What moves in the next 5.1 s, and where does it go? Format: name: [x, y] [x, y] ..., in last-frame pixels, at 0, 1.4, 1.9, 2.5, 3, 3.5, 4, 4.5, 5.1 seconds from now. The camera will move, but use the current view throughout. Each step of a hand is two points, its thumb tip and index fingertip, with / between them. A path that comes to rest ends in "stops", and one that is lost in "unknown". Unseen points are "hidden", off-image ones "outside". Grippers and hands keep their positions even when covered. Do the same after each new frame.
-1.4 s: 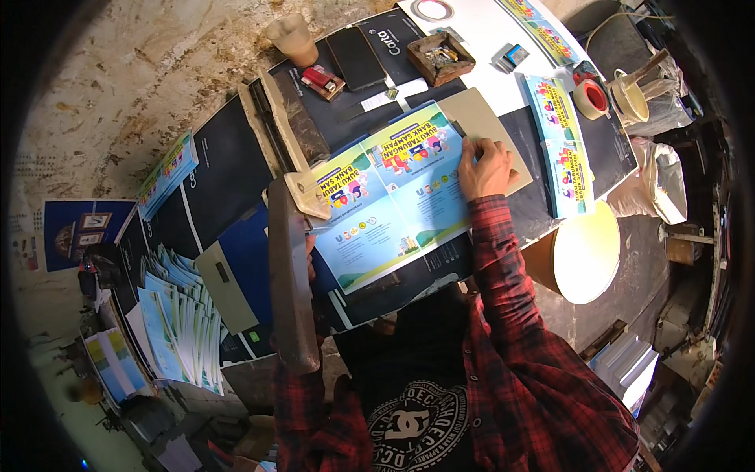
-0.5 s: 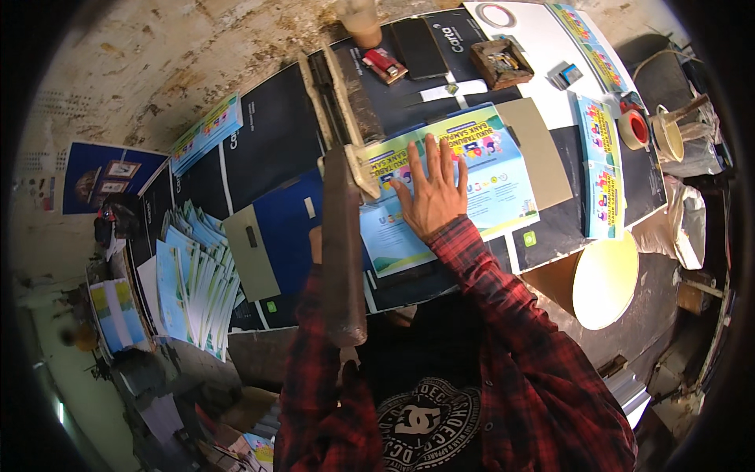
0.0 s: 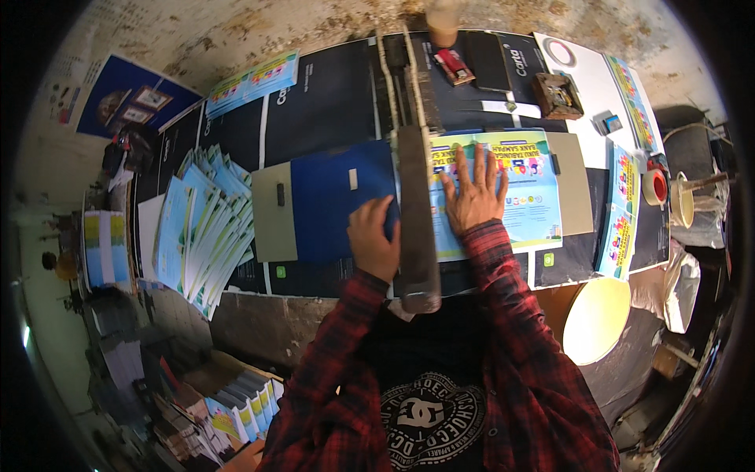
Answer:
blue printed booklet: [484, 195] [491, 197] [481, 195] [478, 195] [462, 192] [448, 192] [445, 194] [438, 197] [439, 201]
left hand: [396, 221]/[383, 196] [430, 227]/[414, 195] [426, 226]/[409, 194] [427, 227]/[424, 195] [408, 225]/[404, 195] [410, 224]/[401, 192] [418, 219]/[403, 185] [417, 224]/[402, 192] [378, 207]/[364, 204]
right hand: [446, 177]/[461, 147] [380, 238]/[431, 166] [397, 240]/[419, 179] [520, 189]/[562, 155] [510, 189]/[542, 152] [496, 187]/[526, 163] [373, 182]/[387, 98] [391, 241]/[410, 182] [488, 208]/[518, 177]

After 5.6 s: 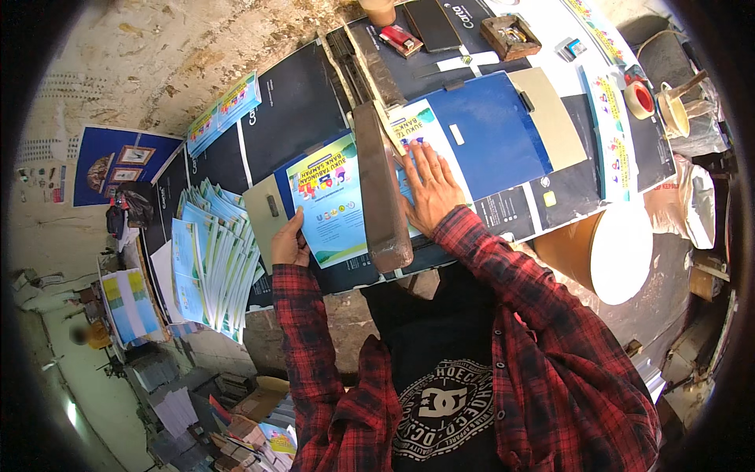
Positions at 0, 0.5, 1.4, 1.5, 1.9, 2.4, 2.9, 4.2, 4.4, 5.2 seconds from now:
blue printed booklet: [377, 183] [383, 179] [358, 197] [359, 196] [355, 195] [347, 201] [363, 191] [330, 213] [332, 210] [133, 304]
heavy-duty stapler with long lever: [370, 124] [370, 124] [370, 124] [368, 121] [393, 116] [388, 117] [388, 117] [350, 142] [375, 128] [366, 128]
left hand: [297, 210]/[306, 208] [307, 205]/[317, 205] [393, 208]/[360, 184] [394, 208]/[361, 183] [396, 208]/[362, 183] [390, 193]/[347, 161] [387, 203]/[347, 161] [408, 223]/[367, 188] [409, 230]/[370, 187] [137, 345]/[132, 337]
right hand: [396, 193]/[408, 151] [406, 186]/[418, 144] [296, 132]/[323, 48] [296, 187]/[320, 93] [382, 225]/[377, 164] [469, 103]/[477, 84] [462, 157]/[465, 126] [323, 206]/[349, 125] [376, 237]/[372, 171] [584, 117]/[572, 81]

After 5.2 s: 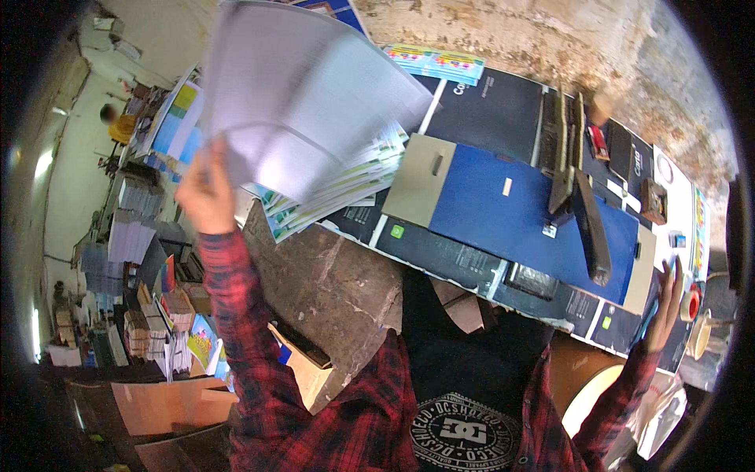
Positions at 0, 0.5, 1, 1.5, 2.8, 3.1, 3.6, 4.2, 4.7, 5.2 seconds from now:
blue printed booklet: [301, 106] [297, 139] [316, 134] [319, 139] [326, 138] stops
blue printed booklet: [665, 306] [665, 306] [665, 306] [665, 306] [665, 306] [665, 306] [665, 302] [639, 370] [582, 263] [558, 242]
left hand: [216, 148]/[215, 137] [311, 167]/[295, 159] [257, 142]/[244, 156] [336, 78]/[327, 96] [315, 215]/[313, 208] [279, 235]/[271, 231] [300, 279]/[293, 265] [574, 352]/[589, 324] [514, 241]/[515, 235] [470, 206]/[474, 214]
right hand: [673, 281]/[677, 258] [529, 320]/[530, 313] [521, 311]/[526, 320] [523, 311]/[528, 321] [673, 325]/[666, 327] [667, 305]/[659, 320] [659, 291]/[665, 308] [627, 363]/[630, 358] [573, 233]/[589, 208] [556, 235]/[576, 222]

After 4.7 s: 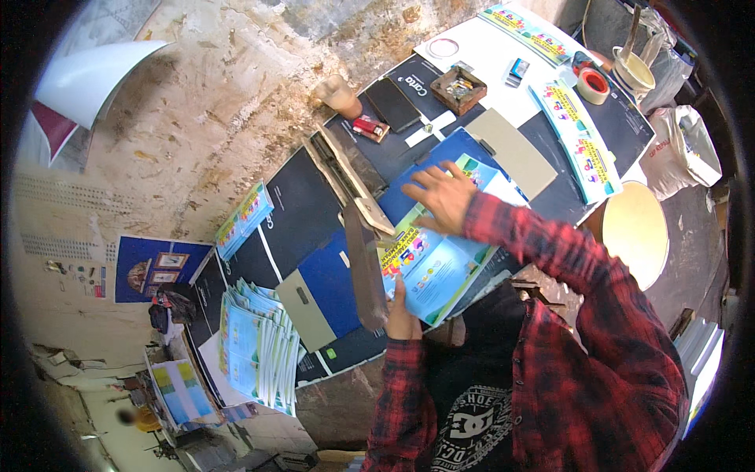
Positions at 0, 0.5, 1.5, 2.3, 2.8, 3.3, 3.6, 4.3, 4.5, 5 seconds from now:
blue printed booklet: [448, 240] [429, 236] [448, 214] [444, 215] [446, 215] [434, 216] [425, 222] [442, 215] [440, 217] [426, 227]
left hand: [395, 281]/[398, 271] [350, 293]/[361, 291] [369, 264]/[376, 263] [370, 267]/[377, 265] [379, 266]/[385, 262] [396, 271]/[386, 261] [402, 262]/[391, 255] [422, 276]/[401, 260] [422, 276]/[400, 257] [424, 260]/[396, 245]
right hand: [423, 224]/[411, 192] [416, 241]/[421, 208] [435, 216]/[445, 176] [424, 218]/[440, 175] [419, 222]/[430, 180] [411, 233]/[414, 191] [419, 230]/[417, 189] [442, 204]/[446, 166] [459, 196]/[462, 155] [458, 181]/[460, 142]

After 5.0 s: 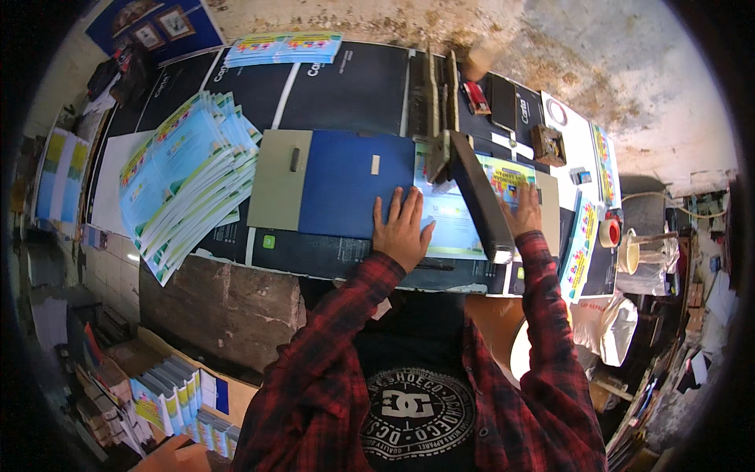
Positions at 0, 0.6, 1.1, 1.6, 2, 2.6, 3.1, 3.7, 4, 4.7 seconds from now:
blue printed booklet: [484, 206] [484, 209] [481, 204] [478, 204] [451, 201] [440, 200] [447, 199] [444, 207] [419, 202] [400, 194]
left hand: [431, 226]/[418, 194] [431, 227]/[419, 194] [429, 224]/[418, 191] [426, 224]/[431, 193] [399, 220]/[400, 192] [406, 220]/[401, 191] [407, 222]/[405, 191] [383, 191]/[369, 187] [340, 179]/[342, 183] [318, 174]/[319, 177]
right hand: [498, 195]/[521, 174] [422, 222]/[469, 172] [440, 220]/[462, 166] [505, 216]/[537, 196] [487, 214]/[518, 189] [469, 153]/[502, 109] [416, 230]/[451, 184] [466, 217]/[492, 190] [440, 222]/[467, 190] [421, 216]/[445, 184]

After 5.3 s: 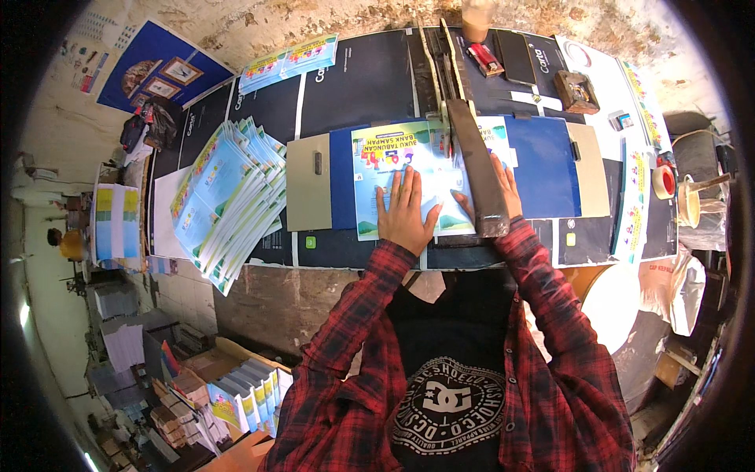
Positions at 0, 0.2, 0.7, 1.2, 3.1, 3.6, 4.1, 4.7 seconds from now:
blue printed booklet: [432, 178] [437, 176] [435, 178] [438, 176] [406, 180] [402, 178] [403, 180] [204, 188]
left hand: [437, 208]/[415, 173] [441, 203]/[418, 171] [445, 206]/[422, 174] [442, 202]/[417, 171] [453, 216]/[431, 175] [450, 213]/[430, 174] [445, 227]/[431, 181] [152, 239]/[153, 232]
right hand: [471, 196]/[479, 157] [517, 162]/[524, 130] [428, 204]/[454, 135] [474, 158]/[480, 102] [501, 173]/[498, 166] [433, 131]/[458, 77] [433, 222]/[452, 159] [623, 170]/[614, 139]

